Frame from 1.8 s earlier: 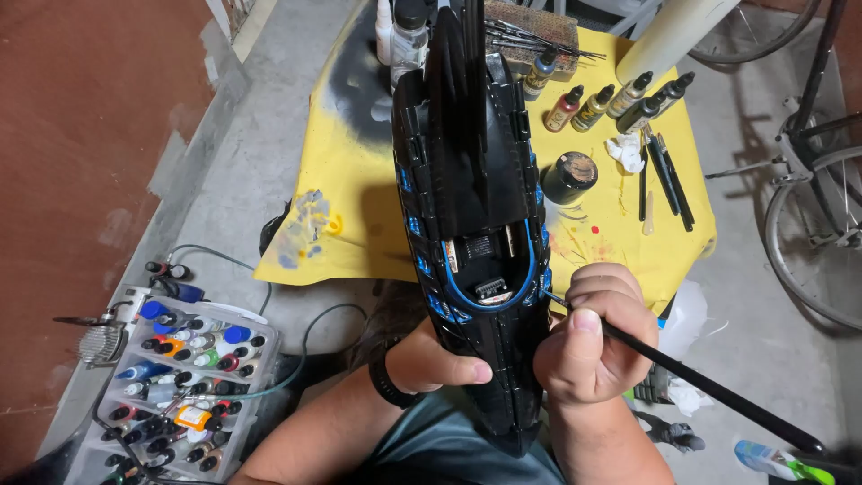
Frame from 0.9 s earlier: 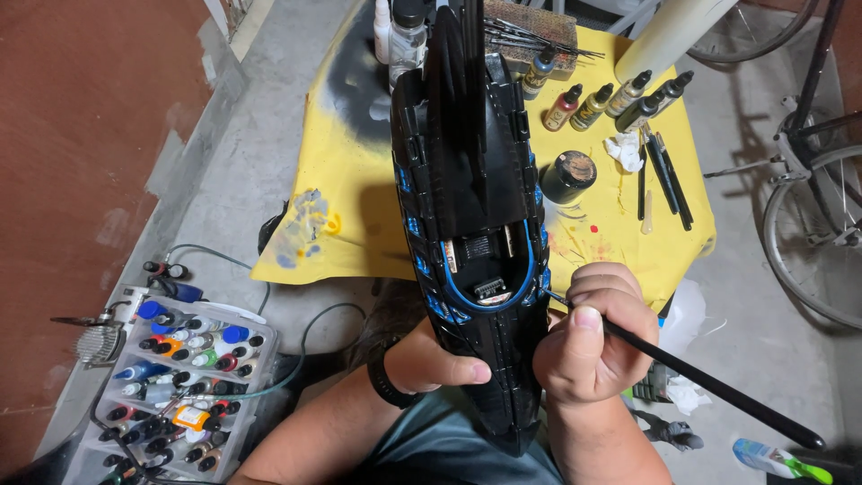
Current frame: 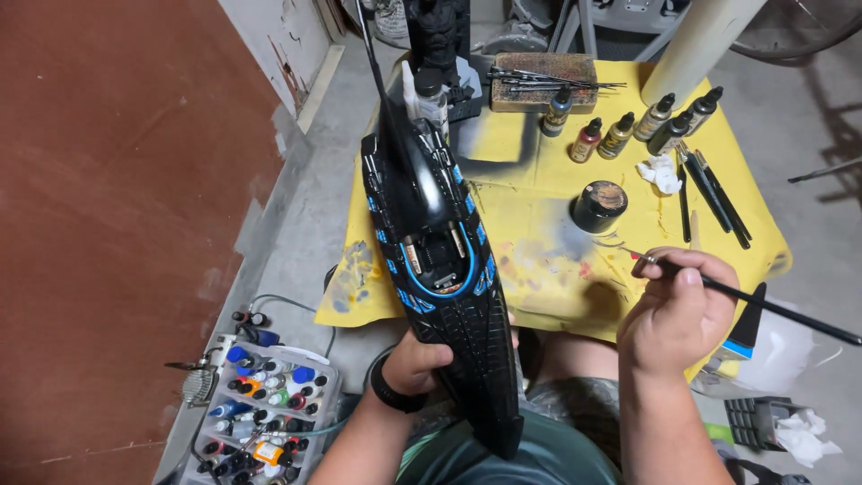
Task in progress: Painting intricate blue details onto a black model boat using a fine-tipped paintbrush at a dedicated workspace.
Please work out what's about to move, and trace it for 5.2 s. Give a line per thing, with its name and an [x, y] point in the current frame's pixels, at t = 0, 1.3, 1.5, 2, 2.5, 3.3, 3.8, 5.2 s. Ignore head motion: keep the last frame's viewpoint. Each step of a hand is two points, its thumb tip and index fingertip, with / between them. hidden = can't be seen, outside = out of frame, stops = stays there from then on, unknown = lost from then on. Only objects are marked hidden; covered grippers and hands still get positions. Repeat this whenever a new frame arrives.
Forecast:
black model boat with blue details: [438, 267] [438, 232] [442, 233] [476, 249] [489, 268] [496, 269] stops
fine-tipped black paintbrush: [741, 295] [680, 216] [698, 225] [638, 349] [632, 375] [641, 383] [638, 383] [643, 377]
left hand: [449, 355]/[500, 313] [453, 324]/[466, 294] [451, 327]/[478, 298] [473, 350]/[515, 314] [487, 370]/[512, 335] [491, 370]/[518, 335] stops
right hand: [689, 271]/[677, 264] [643, 208]/[638, 209] [650, 215]/[640, 219] [573, 323]/[572, 318] [563, 337]/[562, 332] stops

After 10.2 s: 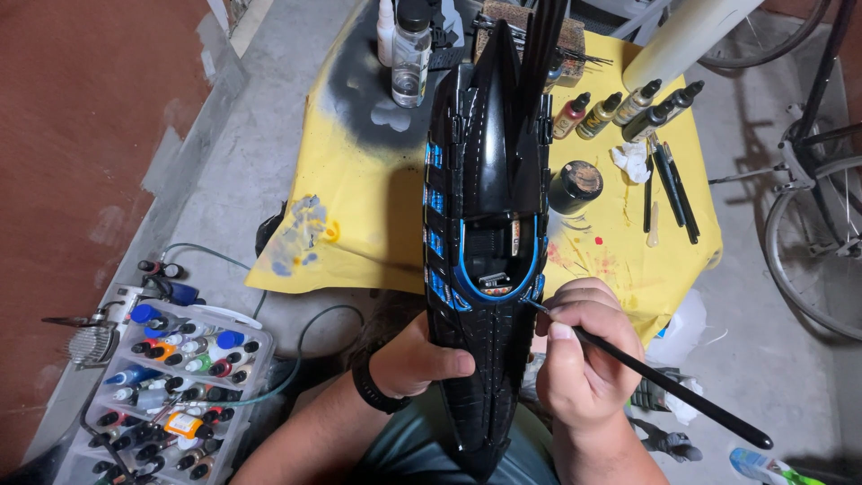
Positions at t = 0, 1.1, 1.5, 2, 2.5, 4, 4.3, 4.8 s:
black model boat with blue details: [486, 251] [487, 250] [488, 250] [487, 249] [487, 250] [484, 252] [476, 250] [416, 244]
fine-tipped black paintbrush: [646, 373] [646, 371] [649, 367] [651, 364] [649, 361] [636, 365] [698, 368] [699, 327]
left hand: [474, 362]/[501, 324] [473, 361]/[500, 328] [476, 362]/[500, 326] [475, 361]/[500, 328] [475, 363]/[500, 324] [466, 356]/[499, 322] [441, 345]/[498, 316] [389, 341]/[467, 304]
right hand: [561, 320]/[556, 318] [560, 320]/[557, 317] [563, 319]/[559, 317] [562, 318]/[560, 315] [562, 317]/[558, 315] [555, 319]/[553, 317] [600, 330]/[600, 326] [667, 320]/[655, 304]

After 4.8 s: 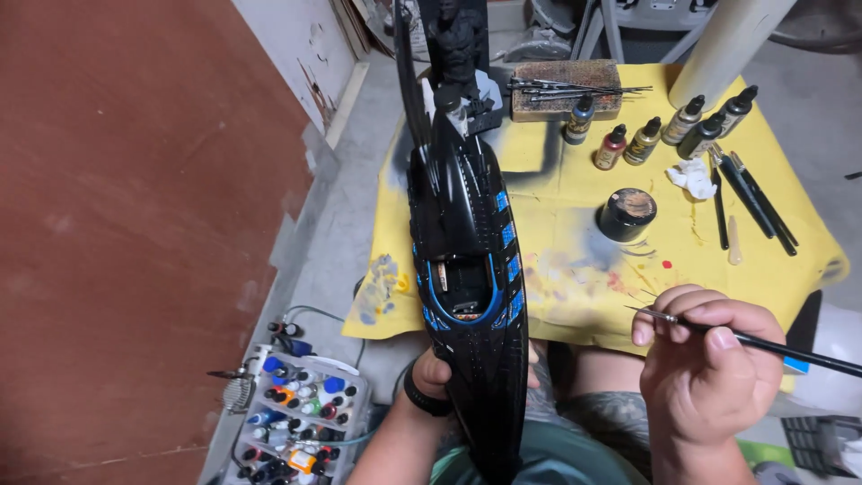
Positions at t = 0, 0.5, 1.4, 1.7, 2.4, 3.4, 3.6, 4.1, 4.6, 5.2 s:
black model boat with blue details: [466, 286] [452, 281] [445, 277] [446, 280] [509, 289] [516, 289] stops
fine-tipped black paintbrush: [748, 341] [779, 315] [706, 219] [744, 237] [617, 406] stops
left hand: [449, 372]/[522, 337] [448, 375]/[508, 326] [432, 368]/[492, 315] [438, 368]/[493, 322] [489, 383]/[530, 351] [495, 379]/[534, 338] [495, 379]/[532, 331] [498, 380]/[534, 339] stops
right hand: [711, 336]/[698, 322] [724, 299]/[715, 290] [670, 220]/[663, 219] [683, 225]/[680, 228] [550, 378]/[550, 368] [540, 372]/[539, 365] stops

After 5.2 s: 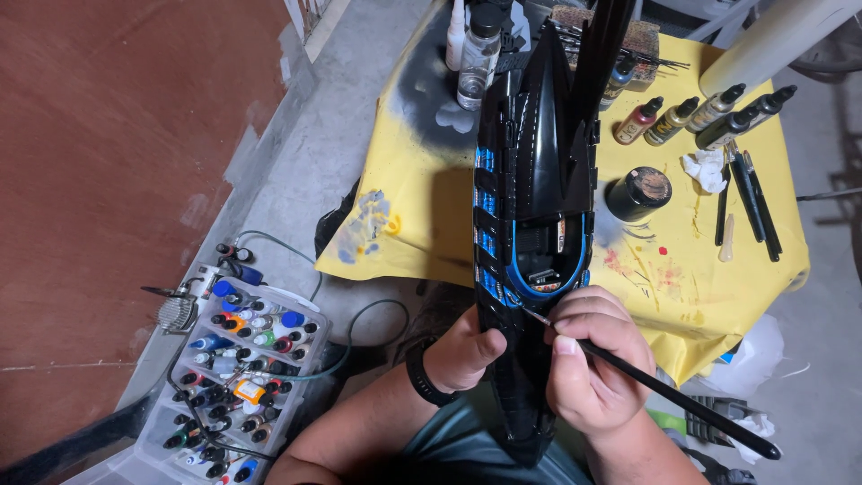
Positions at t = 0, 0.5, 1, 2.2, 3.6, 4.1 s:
black model boat with blue details: [535, 247] [535, 247] [535, 247] [532, 247] [508, 229] [530, 244]
fine-tipped black paintbrush: [642, 377] [641, 378] [641, 377] [643, 374] [722, 212] [718, 375]
left hand: [500, 337]/[538, 303] [500, 336]/[538, 303] [499, 337]/[539, 309] [494, 334]/[536, 310] [493, 325]/[514, 278] [505, 337]/[526, 290]
right hand: [566, 335]/[564, 330] [565, 333]/[563, 328] [565, 334]/[563, 330] [565, 332]/[562, 328] [686, 208]/[678, 203] [620, 341]/[623, 328]

